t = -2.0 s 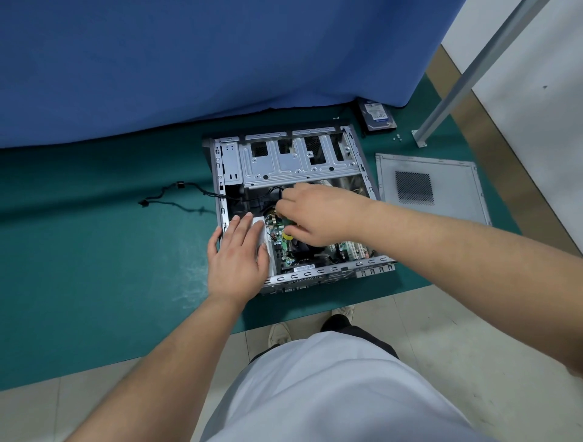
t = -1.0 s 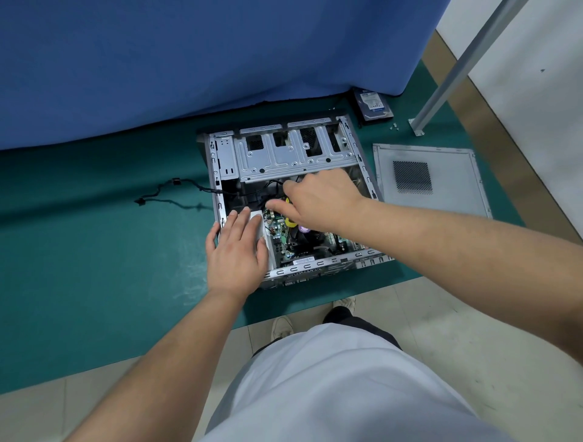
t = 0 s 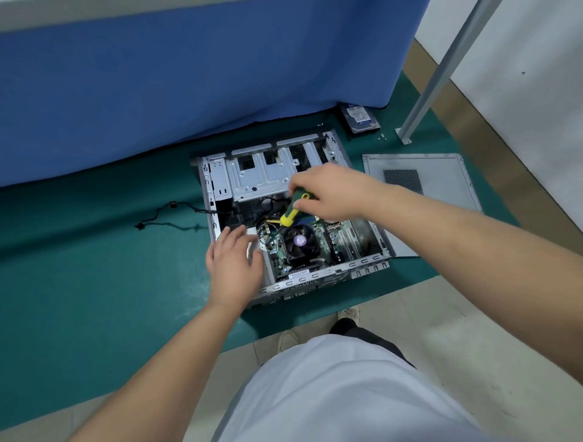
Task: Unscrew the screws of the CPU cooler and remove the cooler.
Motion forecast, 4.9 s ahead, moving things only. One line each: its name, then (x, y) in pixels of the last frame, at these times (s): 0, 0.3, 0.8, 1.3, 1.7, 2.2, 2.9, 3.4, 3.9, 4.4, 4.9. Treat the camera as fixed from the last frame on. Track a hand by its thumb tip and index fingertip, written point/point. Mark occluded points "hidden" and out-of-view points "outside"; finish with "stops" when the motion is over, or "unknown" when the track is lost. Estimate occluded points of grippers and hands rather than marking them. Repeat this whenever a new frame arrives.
yellow and green screwdriver: (289, 218) (324, 192) (382, 166) (359, 194) (358, 191) hidden hidden hidden hidden hidden hidden
CPU cooler with black fan: (300, 241) (300, 241) (300, 241) (300, 241) (300, 241) (300, 243) (303, 237) (304, 168) (270, 132) (267, 145) (255, 153)
left hand: (256, 250)/(258, 238) (304, 181)/(309, 185) (334, 170)/(329, 160) (277, 215)/(282, 177) (284, 215)/(282, 180) (299, 254)/(286, 221) (304, 250)/(287, 213) (322, 184)/(301, 158) (277, 114)/(259, 134) (274, 134)/(270, 152) (267, 141)/(256, 157)
right hand: (294, 203)/(292, 194) (346, 202)/(350, 204) (378, 178)/(385, 193) (369, 209)/(368, 208) (364, 187)/(368, 187) (316, 247)/(303, 212) (323, 246)/(305, 212) (329, 174)/(304, 135) (307, 160)/(305, 153) (286, 186)/(285, 187) (304, 185)/(298, 184)

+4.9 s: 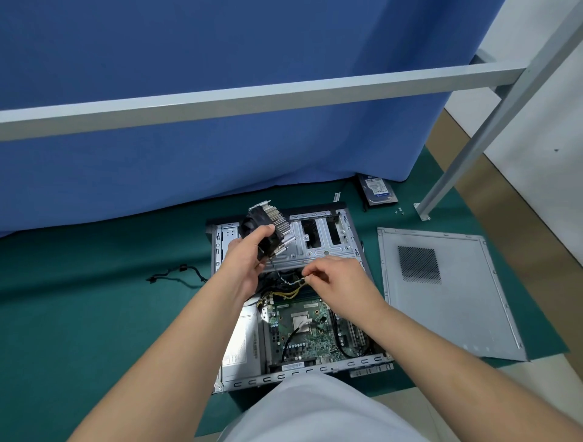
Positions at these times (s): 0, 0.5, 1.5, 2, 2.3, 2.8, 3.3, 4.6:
CPU cooler with black fan: (266, 230) (272, 231) (289, 239) (292, 243) (302, 244) (306, 236) (319, 233) (391, 201)
left hand: (276, 227)/(266, 235) (288, 230)/(270, 239) (308, 244)/(272, 236) (316, 256)/(281, 234) (321, 266)/(294, 232) (321, 260)/(299, 216) (310, 224)/(313, 218) (332, 199)/(325, 196)
right hand: (306, 276)/(300, 273) (270, 278)/(261, 276) (315, 211)/(308, 214) (320, 213)/(314, 210) (316, 226)/(315, 220) (332, 232)/(332, 231) (343, 235)/(331, 242) (387, 207)/(406, 203)

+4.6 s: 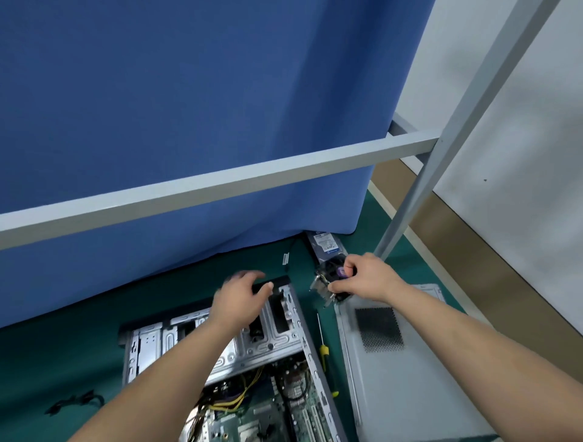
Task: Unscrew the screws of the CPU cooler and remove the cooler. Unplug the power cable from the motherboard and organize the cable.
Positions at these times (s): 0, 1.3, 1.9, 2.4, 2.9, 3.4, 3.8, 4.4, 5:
CPU cooler with black fan: (334, 278) (324, 234) (326, 242) stops
left hand: (270, 281)/(264, 275) (259, 282)/(251, 295) (264, 298)/(259, 283) outside/(217, 404) outside outside outside (200, 420)/(198, 383) (194, 422)/(198, 379)
right hand: (330, 287)/(350, 277) (315, 237)/(329, 234) (294, 339)/(294, 316) (270, 434)/(269, 415) outside outside outside outside outside

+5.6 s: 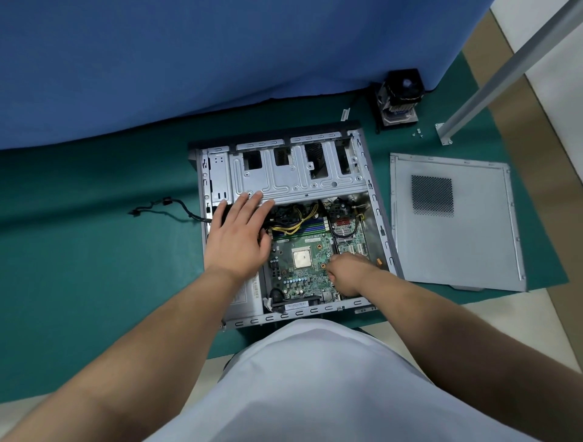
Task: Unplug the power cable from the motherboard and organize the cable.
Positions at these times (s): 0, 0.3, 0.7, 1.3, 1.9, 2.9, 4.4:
left hand: (263, 230)/(267, 199) (263, 230)/(267, 199) (266, 231)/(267, 201) (324, 291)/(321, 280) (325, 300)/(319, 296) (304, 300)/(299, 299) (226, 228)/(227, 224)
right hand: (340, 276)/(335, 277) (338, 277)/(337, 281) (325, 272)/(323, 270) (328, 290)/(323, 281) (328, 302)/(326, 292) (332, 279)/(330, 282) (249, 232)/(242, 222)

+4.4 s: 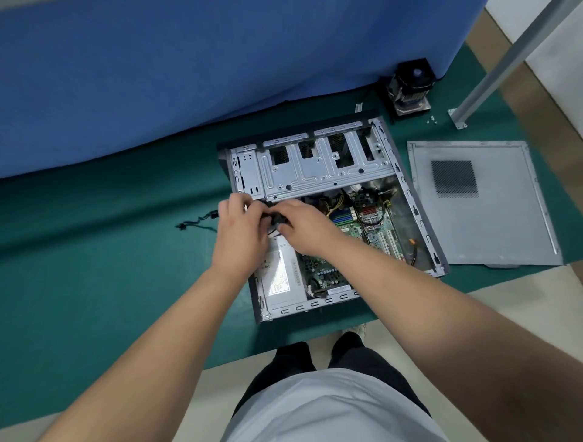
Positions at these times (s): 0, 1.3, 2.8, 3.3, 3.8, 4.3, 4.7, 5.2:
black power cable: (219, 214) (252, 227) (247, 224) (248, 224) (253, 227) (255, 226) (263, 193) (183, 33)
left hand: (263, 220)/(263, 216) (293, 212)/(297, 210) (311, 216)/(301, 220) (310, 216)/(301, 219) (312, 216)/(300, 220) (308, 207)/(301, 215) (275, 184)/(261, 199) outside/(175, 27)
right hand: (285, 223)/(276, 215) (344, 209)/(343, 206) (330, 200)/(324, 198) (330, 200)/(325, 196) (339, 201)/(340, 201) (351, 213)/(354, 225) (351, 204)/(350, 213) (296, 149)/(299, 162)

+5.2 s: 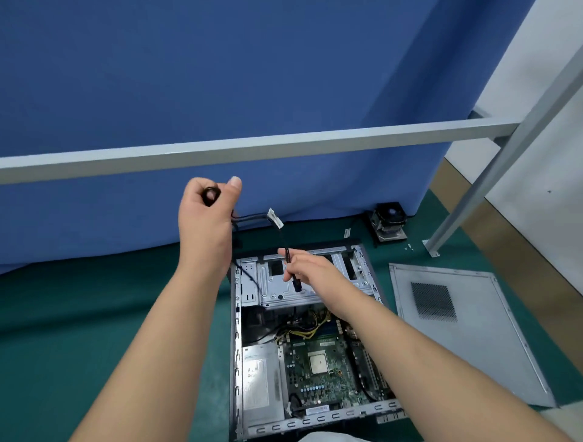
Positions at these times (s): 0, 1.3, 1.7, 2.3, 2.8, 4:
black power cable: (219, 202) (258, 299) (293, 301) (298, 307) (319, 306) (364, 220)
left hand: (235, 180)/(215, 199) (233, 255)/(245, 274) (315, 303)/(308, 312) (312, 320)/(306, 320) (319, 316)/(313, 312) (312, 241)/(306, 249)
right hand: (286, 269)/(285, 281) (303, 320)/(301, 326) (313, 306)/(309, 312) (326, 295)/(320, 263) (335, 309)/(338, 306) (366, 232)/(371, 241)

